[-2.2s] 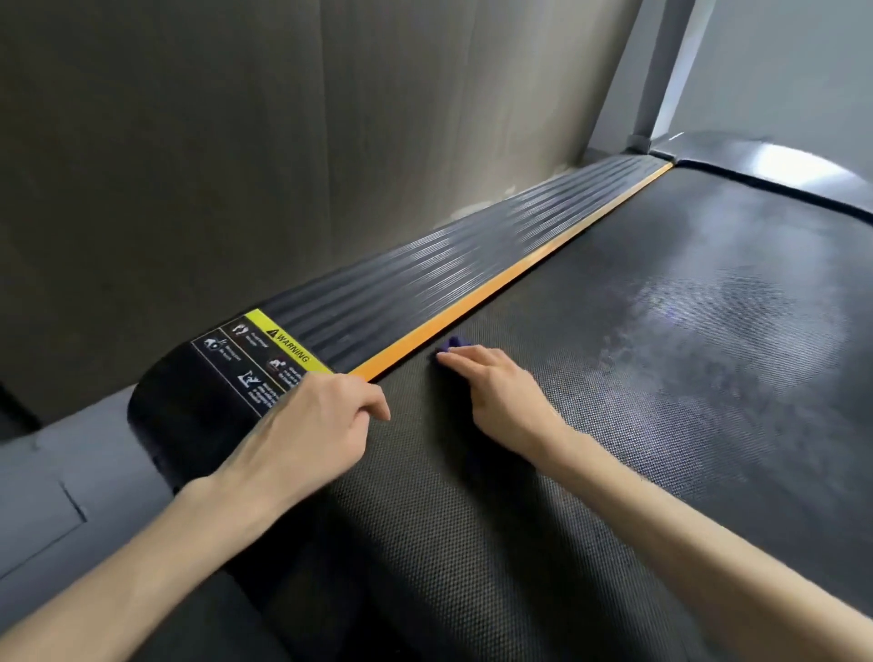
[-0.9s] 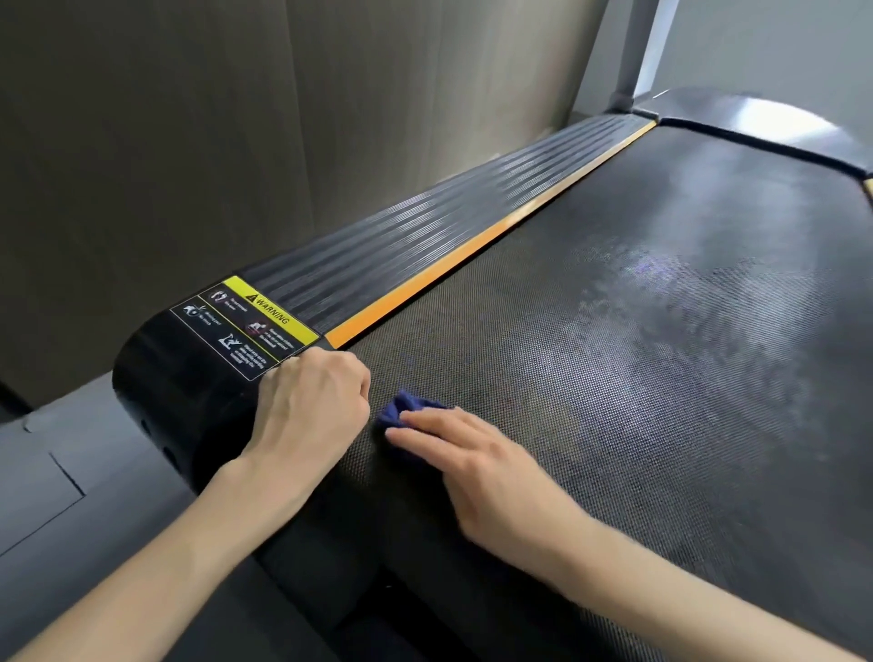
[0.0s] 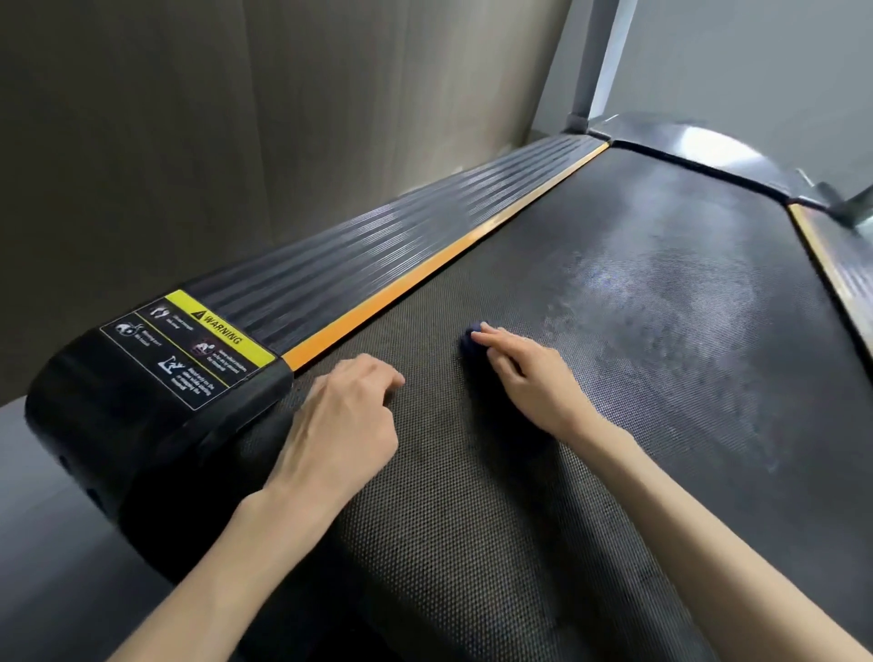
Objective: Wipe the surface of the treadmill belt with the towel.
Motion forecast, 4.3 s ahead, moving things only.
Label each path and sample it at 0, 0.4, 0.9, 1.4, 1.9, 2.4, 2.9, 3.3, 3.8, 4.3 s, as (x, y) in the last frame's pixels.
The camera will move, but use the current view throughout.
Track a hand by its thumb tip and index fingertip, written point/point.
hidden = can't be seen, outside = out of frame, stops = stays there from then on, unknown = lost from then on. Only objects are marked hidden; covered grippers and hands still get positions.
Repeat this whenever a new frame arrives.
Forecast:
small dark blue towel: (473, 341) (469, 366) (415, 384) (485, 345) (508, 308) (408, 371) (585, 392) (557, 415) (784, 438) (672, 387)
left hand: (369, 398)/(399, 371) (390, 387)/(406, 359) (370, 385)/(384, 354) (360, 387)/(386, 357) (347, 385)/(385, 351) (286, 397)/(342, 364) (417, 402)/(454, 371) (479, 380)/(501, 378) (485, 389)/(508, 373) (516, 397)/(537, 384)
right hand: (492, 352)/(475, 327) (464, 398)/(472, 360) (429, 441)/(397, 402) (500, 378)/(479, 345) (531, 326)/(511, 304) (446, 395)/(416, 369) (610, 433)/(584, 392) (566, 480)/(551, 433) (795, 483)/(776, 451) (679, 423)/(667, 391)

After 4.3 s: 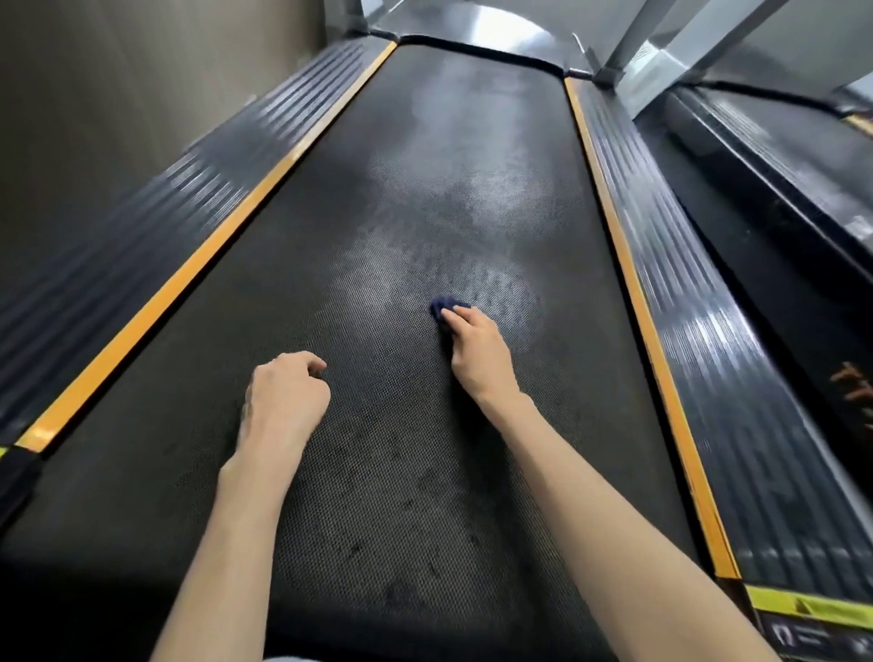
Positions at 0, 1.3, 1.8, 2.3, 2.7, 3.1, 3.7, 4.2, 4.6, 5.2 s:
small dark blue towel: (447, 310) (455, 271) (269, 299) (547, 309) (534, 318) (518, 361) (578, 313) (528, 369) (516, 458) (509, 475)
left hand: (293, 382)/(321, 357) (296, 383)/(302, 362) (290, 393)/(293, 374) (295, 383)/(309, 355) (303, 388)/(329, 361) (381, 375)/(407, 351) (450, 402)/(472, 381) (452, 415)/(467, 406) (417, 429)/(446, 406) (391, 425)/(430, 381)
right hand: (457, 339)/(447, 313) (471, 301)/(452, 278) (290, 340)/(270, 313) (547, 341)/(539, 317) (556, 348)/(534, 324) (565, 389)/(531, 366) (605, 350)/(580, 321) (576, 401)/(536, 378) (570, 509)/(518, 477) (565, 522)/(519, 482)

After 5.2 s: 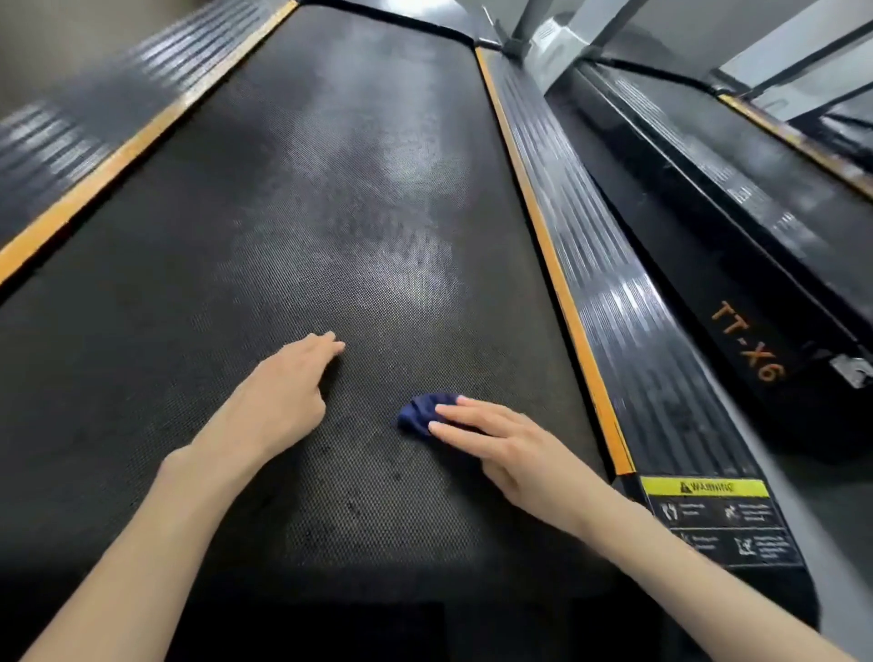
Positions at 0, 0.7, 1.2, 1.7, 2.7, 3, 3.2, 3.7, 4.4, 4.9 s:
small dark blue towel: (428, 412) (463, 319) (373, 333) (341, 382) (519, 324) (532, 399) (450, 390) (502, 379) (124, 383) (311, 320)
left hand: (301, 375)/(342, 329) (248, 398)/(292, 347) (254, 362)/(284, 312) (289, 365)/(321, 319) (320, 405)/(356, 352) (270, 410)/(311, 354) (256, 391)/(294, 333) (237, 397)/(267, 339) outside outside
right hand: (484, 449)/(438, 416) (482, 356)/(467, 329) (403, 369)/(380, 350) (381, 434)/(341, 399) (530, 360)/(518, 328) (537, 460)/(526, 411) (447, 460)/(435, 412) (508, 436)/(496, 394) (124, 444)/(110, 392) (324, 363)/(311, 323)

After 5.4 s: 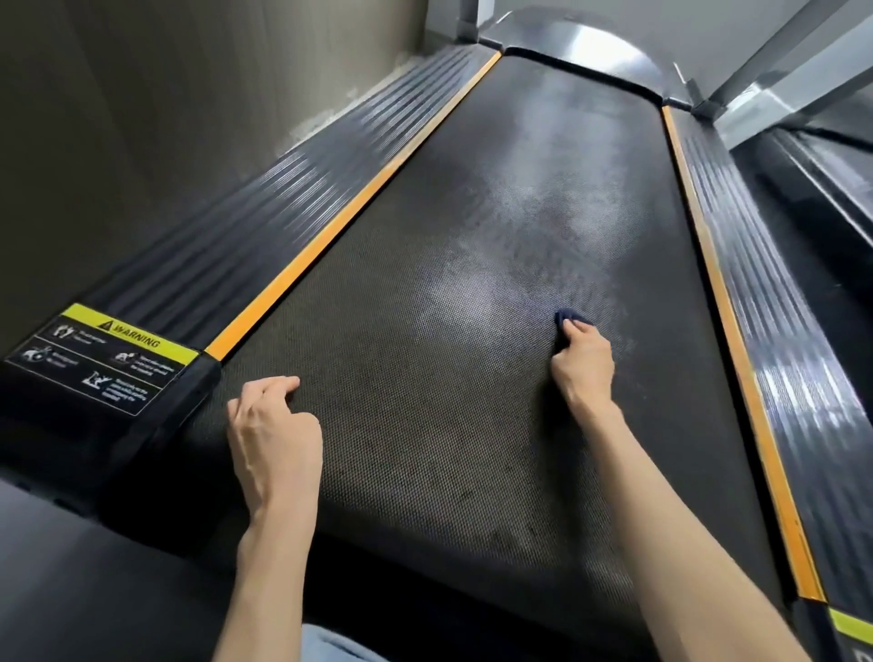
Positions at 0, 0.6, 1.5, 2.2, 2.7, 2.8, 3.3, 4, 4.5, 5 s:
small dark blue towel: (572, 321) (577, 395) (439, 392) (410, 406) (328, 397) (322, 397) (336, 398) (479, 395) (617, 362) (694, 396)
left hand: (277, 424)/(287, 379) (243, 442)/(275, 392) (412, 330)/(423, 324) (244, 437)/(263, 409) (244, 439)/(258, 409) (241, 436)/(253, 406) (241, 437)/(255, 405) (383, 403)/(421, 369) (460, 361)/(479, 344) (573, 391)/(604, 365)
right hand: (571, 352)/(567, 326) (578, 453)/(573, 406) (444, 452)/(432, 399) (436, 476)/(412, 419) (352, 450)/(325, 404) (351, 443)/(323, 395) (351, 455)/(328, 409) (516, 439)/(485, 398) (652, 403)/(622, 368) (707, 437)/(699, 388)

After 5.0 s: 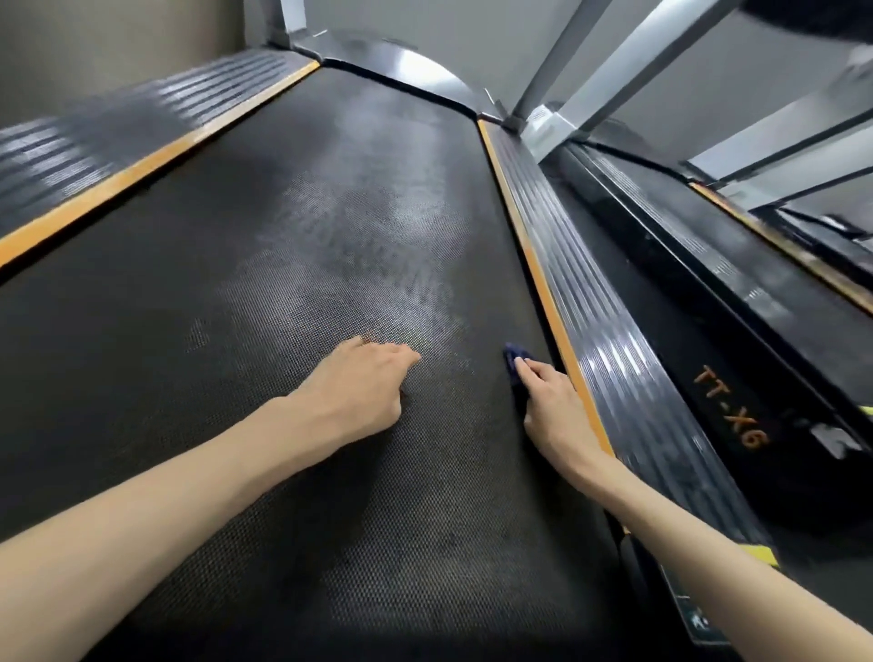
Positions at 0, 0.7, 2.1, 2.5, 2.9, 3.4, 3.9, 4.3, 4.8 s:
small dark blue towel: (517, 360) (526, 398) (460, 355) (562, 453) (453, 484) (536, 419) (466, 511) (530, 515) (524, 492)
left hand: (388, 376)/(421, 343) (373, 378)/(416, 352) (322, 370)/(353, 349) (322, 383)/(351, 353) (328, 389)/(351, 363) (330, 384)/(344, 363) (241, 505)/(270, 468) (238, 514)/(266, 486) (222, 510)/(266, 479)
right hand: (534, 399)/(520, 351) (536, 443)/(523, 380) (457, 390)/(445, 348) (570, 502)/(560, 452) (493, 570)/(464, 498) (556, 461)/(538, 414) (476, 570)/(466, 499) (539, 558)/(539, 506) (539, 533)/(532, 479)

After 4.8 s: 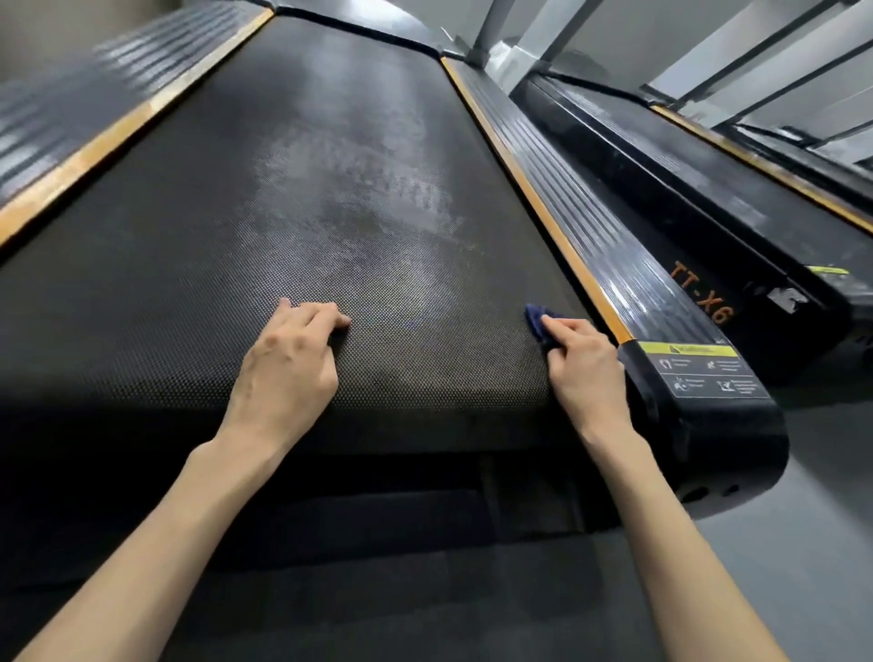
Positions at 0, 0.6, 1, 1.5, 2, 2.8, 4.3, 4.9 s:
small dark blue towel: (540, 322) (514, 317) (391, 327) (363, 322) (197, 233) (315, 194) (425, 239) (239, 279)
left hand: (313, 341)/(339, 323) (303, 334)/(337, 308) (291, 323)/(321, 296) (292, 322)/(317, 297) (155, 299)/(167, 281) (154, 290)/(156, 258) (152, 288)/(161, 270) (158, 298)/(164, 271)
right hand: (555, 347)/(545, 313) (526, 341)/(520, 314) (411, 370)/(386, 332) (393, 354)/(366, 314) (215, 265)/(191, 246) (331, 217)/(304, 198) (438, 270)/(420, 247) (270, 332)/(224, 293)

